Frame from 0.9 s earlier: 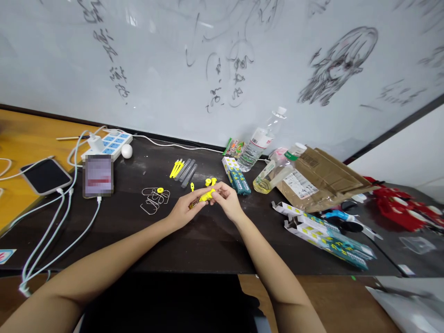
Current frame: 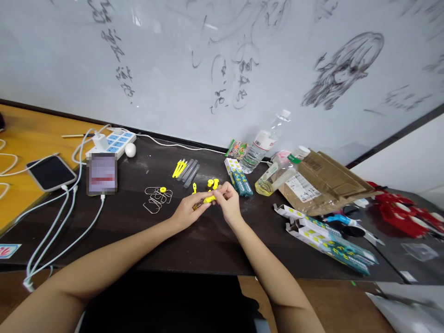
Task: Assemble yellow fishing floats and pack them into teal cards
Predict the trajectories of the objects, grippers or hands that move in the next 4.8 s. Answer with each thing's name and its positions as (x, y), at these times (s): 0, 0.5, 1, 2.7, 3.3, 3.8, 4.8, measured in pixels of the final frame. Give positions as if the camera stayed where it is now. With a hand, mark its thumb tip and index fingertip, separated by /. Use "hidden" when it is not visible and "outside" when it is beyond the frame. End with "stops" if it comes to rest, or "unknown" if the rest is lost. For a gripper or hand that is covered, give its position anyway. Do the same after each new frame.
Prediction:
left hand: (208, 204)/(214, 194) (206, 203)/(211, 191) (207, 202)/(208, 184) (202, 213)/(208, 199) stops
right hand: (213, 191)/(220, 196) (216, 193)/(214, 191) (211, 197)/(210, 191) (168, 198)/(169, 201) (175, 182)/(176, 180) (164, 193)/(168, 191) (169, 183)/(172, 185)

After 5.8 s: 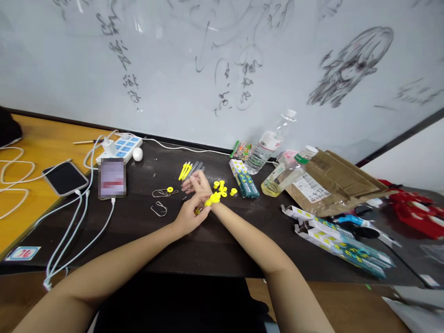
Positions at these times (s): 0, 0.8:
yellow plastic float assembly: (210, 201) (197, 188)
thin rubber band: (186, 193) (227, 209)
left hand: (208, 207)/(211, 196) (198, 190)/(196, 183)
right hand: (188, 177)/(190, 179) (224, 186)/(228, 191)

